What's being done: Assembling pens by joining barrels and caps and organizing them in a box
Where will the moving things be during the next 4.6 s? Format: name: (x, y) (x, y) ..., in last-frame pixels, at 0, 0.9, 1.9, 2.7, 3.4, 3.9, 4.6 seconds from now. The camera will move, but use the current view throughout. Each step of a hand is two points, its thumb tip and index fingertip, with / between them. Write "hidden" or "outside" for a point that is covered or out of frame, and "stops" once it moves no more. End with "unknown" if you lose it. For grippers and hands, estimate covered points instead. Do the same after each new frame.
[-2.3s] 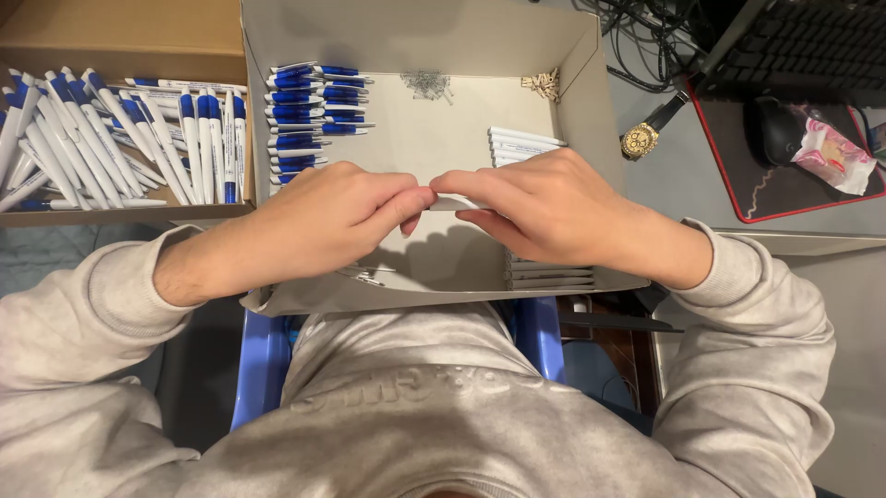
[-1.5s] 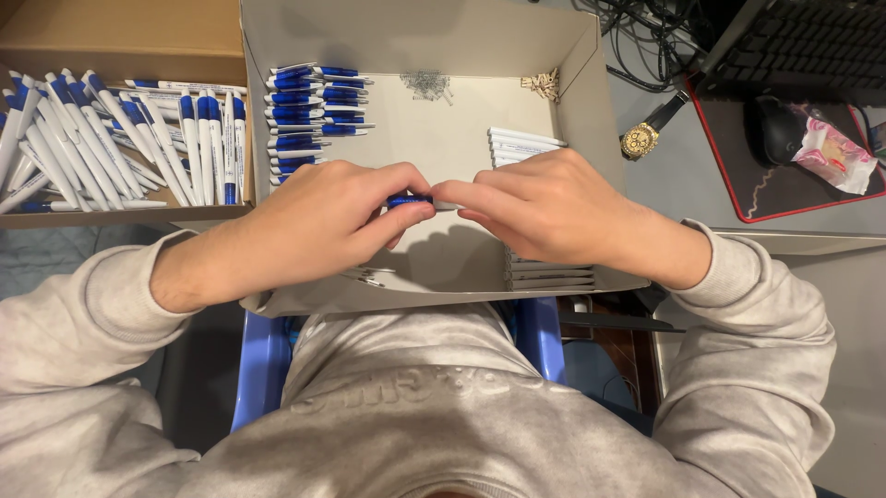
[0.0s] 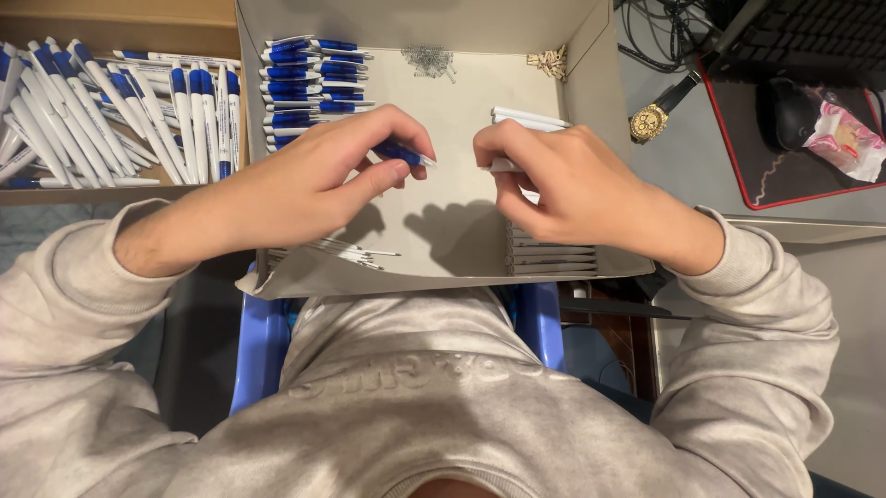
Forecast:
white pen barrel: (504, 166) (519, 206) hidden hidden (626, 14) (637, 23) (505, 113)
blue pen cap with white clip: (401, 154) (443, 160) (443, 155) (352, 59) stops
left hand: (404, 164)/(429, 161) (441, 158)/(445, 143) (400, 148)/(448, 143) (323, 59)/(358, 49) (310, 59)/(332, 60) (300, 64)/(323, 66) (302, 64)/(324, 63)
right hand: (517, 178)/(489, 160) (488, 190)/(431, 174) (462, 172)/(434, 187) (571, 43)/(547, 40) (578, 45)/(571, 67) (577, 51)/(569, 62) (521, 101)/(542, 119)

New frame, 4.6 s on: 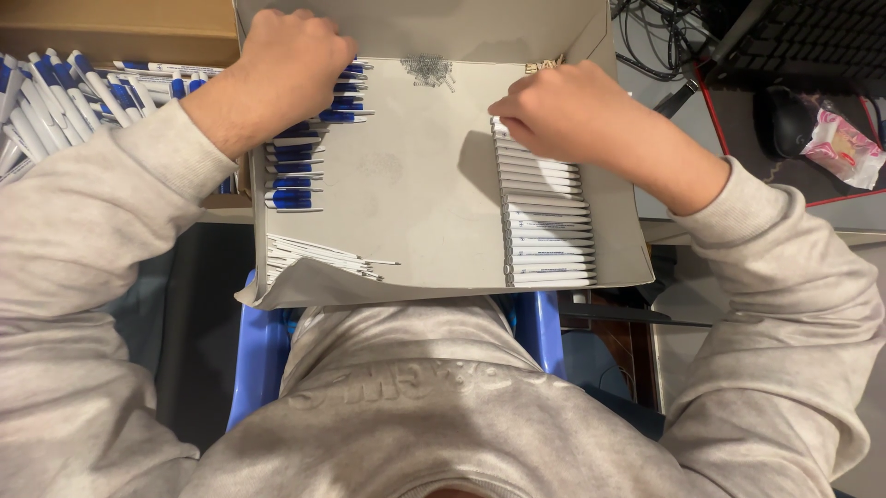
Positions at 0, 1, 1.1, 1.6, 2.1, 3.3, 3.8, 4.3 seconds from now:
white pen barrel: (504, 122) (531, 121) stops
thin white ink refill: hidden (434, 216) (433, 217) (423, 222) (426, 217) (406, 224) (366, 232) (313, 247)
left hand: (302, 72)/(323, 71) (425, 213)/(390, 217) (423, 214)/(394, 219) (412, 227)/(395, 225) (420, 222)/(412, 232) (348, 224)/(311, 242) (322, 232)/(297, 247) (290, 239)/(262, 249)
right hand: (519, 110)/(540, 128) (450, 219)/(456, 210) (446, 224)/(454, 214) (441, 230)/(449, 216) (455, 220)/(459, 215) (478, 223)/(499, 220) (487, 195)/(477, 185) (483, 80)/(475, 77)

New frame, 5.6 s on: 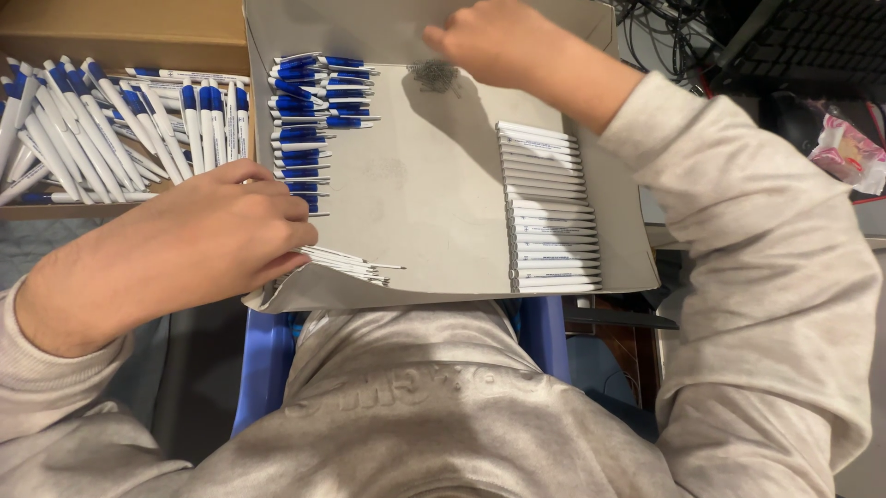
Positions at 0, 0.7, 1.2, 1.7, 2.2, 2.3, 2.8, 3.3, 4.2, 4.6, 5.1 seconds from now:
left hand: (306, 255)/(272, 256) (209, 124)/(198, 106) (222, 144)/(200, 123) (219, 140)/(204, 122) (220, 136)/(209, 117) (222, 133)/(208, 115) (225, 126)/(215, 112) (225, 117)/(218, 107) (227, 114)/(224, 105) (227, 114)/(222, 98) (227, 111)/(206, 92)
right hand: (484, 41)/(459, 42) (509, 176)/(492, 168) (523, 203)/(508, 189) (572, 422)/(548, 420) (486, 312)/(470, 304) (485, 310)/(470, 303) (488, 308)/(473, 299) (508, 300)/(496, 292) (497, 311)/(482, 295) (503, 321)/(487, 301) (621, 405)/(592, 399)

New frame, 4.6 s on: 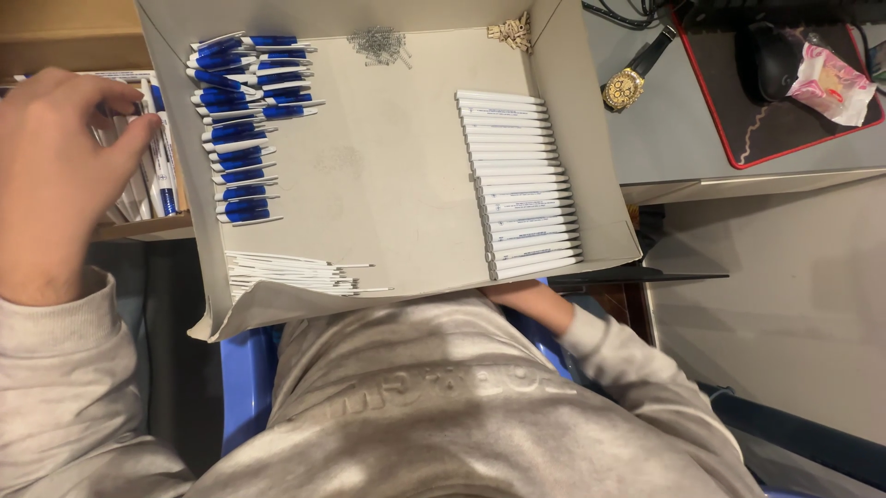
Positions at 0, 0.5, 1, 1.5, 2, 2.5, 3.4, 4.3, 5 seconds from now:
assembled white and blue pen: (158, 151) (158, 151) (158, 151) (158, 151) (163, 147) (158, 149) (230, 119) (419, 170) (419, 180)
left hand: (149, 119)/(138, 102) (151, 114)/(120, 96) (144, 103)/(126, 113) (154, 104)/(133, 89) (157, 93)/(142, 89) (145, 85)/(142, 78) (296, 110)/(281, 82) (402, 199)/(418, 156) (352, 209)/(364, 187)
right hand: (489, 305)/(471, 285) (613, 398)/(583, 390) (549, 166)/(538, 185) (507, 162)/(495, 174) (505, 166)/(491, 177) (506, 173)/(491, 180) (509, 165)/(496, 167) (488, 167)/(497, 185) (504, 167)/(514, 195)

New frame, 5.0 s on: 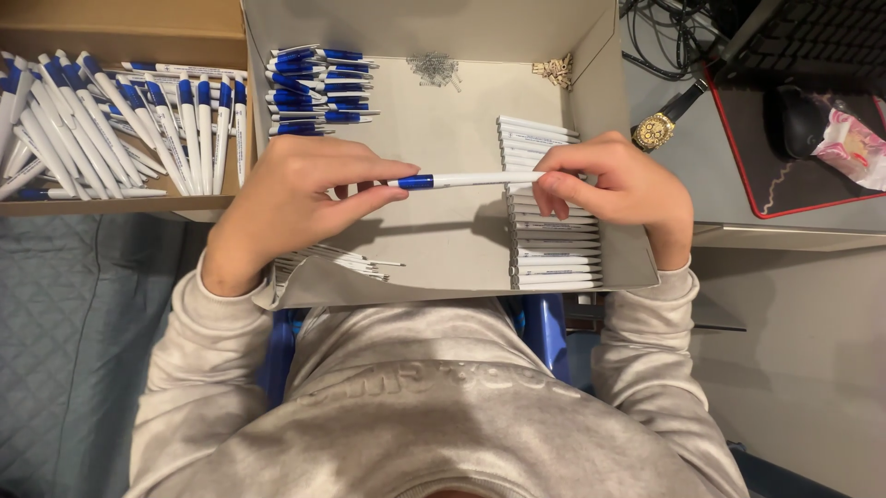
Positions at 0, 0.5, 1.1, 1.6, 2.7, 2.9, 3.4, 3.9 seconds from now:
left hand: (404, 195)/(417, 177) (406, 198)/(420, 178) (407, 199)/(415, 179) (408, 198)/(418, 180) (397, 191)/(414, 202) (404, 190)/(420, 187) (404, 194)/(420, 164) (402, 192)/(415, 180)
right hand: (541, 178)/(547, 205) (534, 182)/(549, 207) (538, 176)/(555, 214) (539, 175)/(565, 212) (532, 186)/(511, 177) (531, 186)/(521, 175) (537, 171)/(521, 182) (537, 171)/(529, 195)

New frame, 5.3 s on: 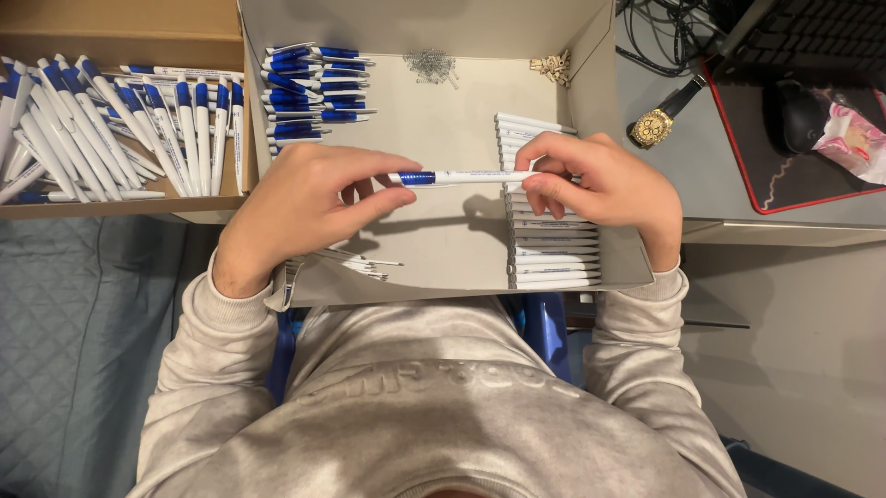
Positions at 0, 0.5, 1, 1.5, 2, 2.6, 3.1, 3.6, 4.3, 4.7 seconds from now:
left hand: (405, 189)/(418, 172) (397, 186)/(416, 159) (399, 186)/(413, 172) (400, 187)/(411, 192) (401, 180)/(419, 180) (397, 187)/(414, 157) (398, 187)/(411, 172) (399, 187)/(412, 185) (402, 193)/(421, 159) (403, 184)/(415, 165)

